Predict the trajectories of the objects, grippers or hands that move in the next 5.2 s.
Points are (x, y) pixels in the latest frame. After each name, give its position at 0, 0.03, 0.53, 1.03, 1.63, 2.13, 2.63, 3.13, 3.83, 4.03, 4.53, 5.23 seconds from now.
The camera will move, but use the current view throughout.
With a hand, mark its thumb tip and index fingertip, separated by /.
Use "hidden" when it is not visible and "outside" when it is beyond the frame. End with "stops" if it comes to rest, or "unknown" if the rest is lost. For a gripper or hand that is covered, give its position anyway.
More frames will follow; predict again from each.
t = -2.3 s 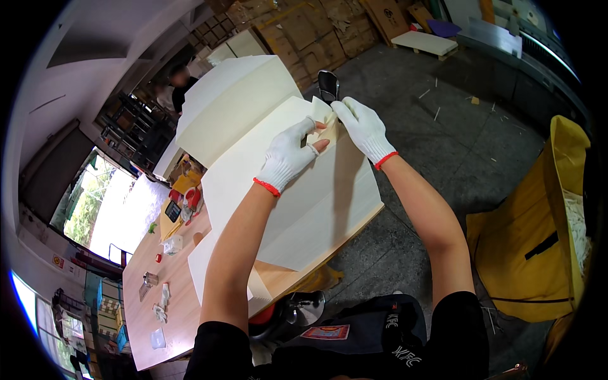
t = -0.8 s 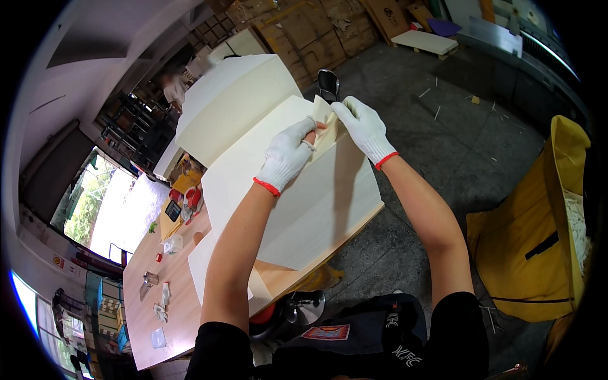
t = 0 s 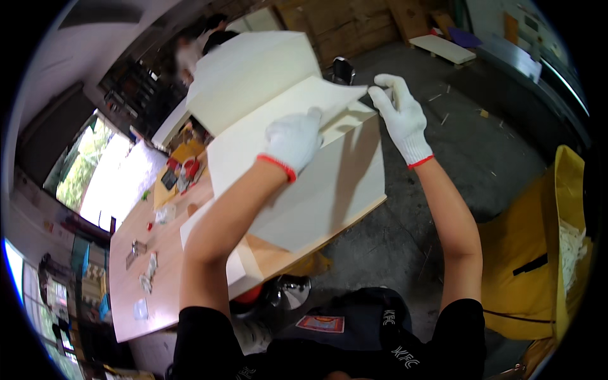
batch of cream paper sheets: (261, 128) (258, 129) (234, 140) (261, 127) (265, 122) (269, 122) (220, 130) (145, 186) (127, 245) (162, 241) (203, 252) (201, 256)
left hand: (317, 135)/(319, 114) (313, 131)/(312, 112) (289, 104)/(280, 87) (330, 115)/(341, 103) (341, 134)/(334, 112) (333, 132)/(339, 112) (212, 81)/(210, 80) (118, 197)/(117, 187) (136, 239)/(128, 225) (152, 247)/(130, 236) (200, 291)/(198, 283) (211, 303)/(200, 295)
right hand: (371, 94)/(378, 86) (360, 95)/(368, 85) (351, 94)/(372, 90) (354, 96)/(369, 101) (362, 88)/(364, 102) (363, 89)/(367, 100) (264, 173)/(267, 141) (239, 226)/(230, 189) (189, 232)/(168, 218) (198, 220)/(195, 203) (236, 236)/(242, 222) (260, 272)/(249, 261)

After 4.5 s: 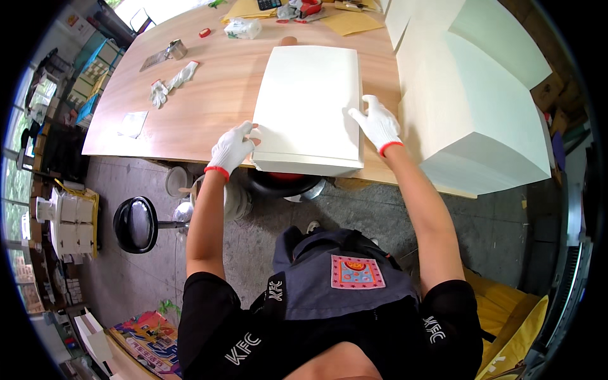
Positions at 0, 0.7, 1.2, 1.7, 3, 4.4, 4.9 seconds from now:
batch of cream paper sheets: (310, 100) (307, 103) (307, 102) (307, 103) (309, 104) (447, 116) (447, 116)
batch of cream paper sheets: (494, 100) (494, 100) (494, 100) (494, 100) (494, 100) (494, 100) (490, 76)
left hand: (252, 141)/(253, 128) (255, 163)/(248, 145) (259, 162)/(246, 146) (257, 163)/(251, 153) (251, 162)/(246, 155) (522, 152)/(532, 148) (528, 134)/(532, 134)
right hand: (353, 111)/(365, 101) (355, 168)/(351, 149) (356, 168)/(353, 150) (358, 169)/(356, 153) (354, 167)/(347, 156) (550, 169)/(545, 171) (551, 139)/(540, 142)

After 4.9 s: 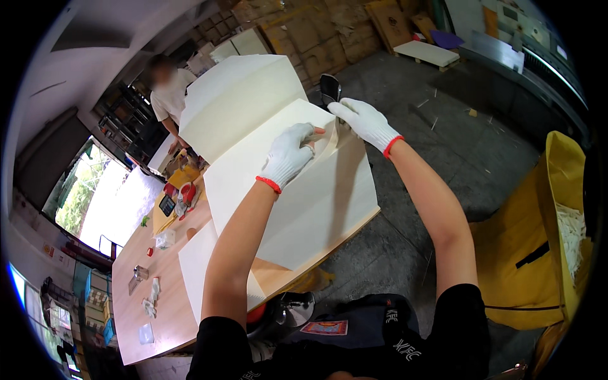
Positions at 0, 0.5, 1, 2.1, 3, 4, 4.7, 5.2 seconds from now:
left hand: (311, 144)/(321, 133) (322, 141)/(323, 133) (319, 142)/(320, 123) (327, 146)/(323, 133) (324, 140)/(323, 130) (328, 148)/(324, 135) (320, 140)/(323, 132) (331, 153)/(324, 135)

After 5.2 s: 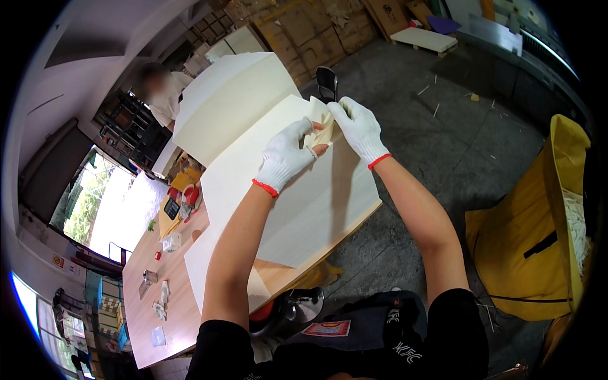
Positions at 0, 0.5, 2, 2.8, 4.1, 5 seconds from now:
batch of cream paper sheets: (252, 150) (251, 152) (252, 152) (205, 156) (171, 253) (200, 281)
left hand: (323, 148)/(315, 130) (305, 133)/(313, 120) (321, 141)/(315, 128) (178, 127)/(178, 124) (152, 266)/(125, 259) (220, 323)/(213, 315)
right hand: (331, 104)/(341, 117) (336, 123)/(349, 116) (333, 104)/(341, 117) (234, 223)/(234, 188) (196, 250)/(184, 229) (245, 285)/(244, 262)

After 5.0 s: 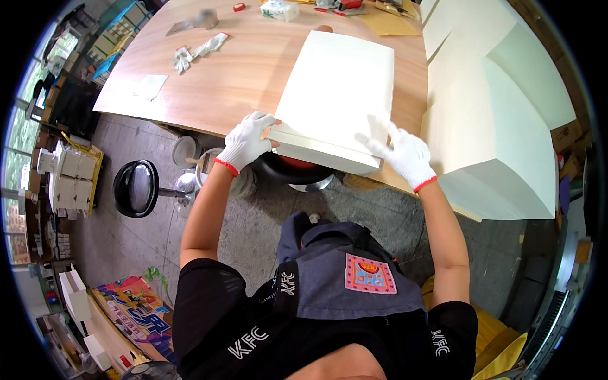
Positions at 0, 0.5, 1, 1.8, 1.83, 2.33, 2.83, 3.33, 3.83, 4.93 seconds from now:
batch of cream paper sheets: (340, 89) (343, 95) (344, 96) (346, 96) (347, 97) (392, 88) stops
batch of cream paper sheets: (518, 125) (518, 125) (518, 125) (518, 125) (518, 125) (518, 125) (518, 125) (518, 113) stops
left hand: (277, 142)/(278, 125) (272, 141)/(264, 136) (269, 138)/(264, 134) (270, 143)/(267, 137) (270, 144)/(266, 137) (289, 130)/(285, 116) (532, 168)/(537, 163) (539, 174)/(545, 177) (542, 188)/(546, 174) (546, 184)/(549, 178)
right hand: (370, 147)/(384, 123) (372, 170)/(371, 143) (374, 169)/(370, 146) (369, 179)/(368, 152) (368, 182)/(368, 153) (397, 195)/(409, 163) (545, 193)/(542, 201) (563, 186)/(549, 190) (563, 193)/(550, 188) (562, 191)/(549, 191)

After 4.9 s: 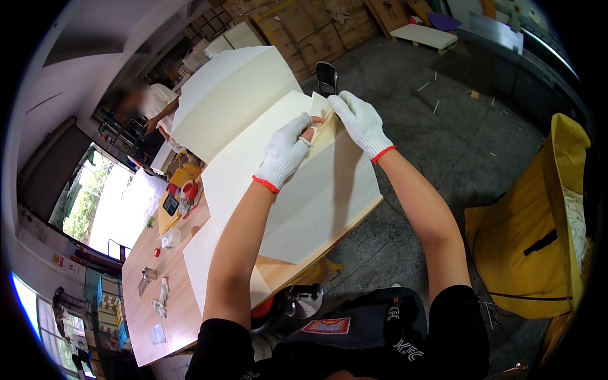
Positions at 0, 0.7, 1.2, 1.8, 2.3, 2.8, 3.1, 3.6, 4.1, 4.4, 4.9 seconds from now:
left hand: (314, 131)/(317, 119) (324, 138)/(319, 128) (316, 131)/(317, 119) (323, 140)/(318, 126) (324, 139)/(322, 126) (319, 138)/(320, 115) (322, 139)/(321, 114) (316, 134)/(317, 118) (315, 137)/(318, 114) (307, 130)/(316, 116) (321, 136)/(319, 123)
right hand: (332, 97)/(342, 112) (334, 98)/(342, 112) (332, 99)/(341, 113) (333, 98)/(342, 112) (333, 99)/(342, 112) (343, 124)/(359, 123) (338, 97)/(348, 106) (332, 103)/(341, 117) (339, 103)/(355, 112) (332, 111)/(345, 107) (336, 98)/(345, 114)

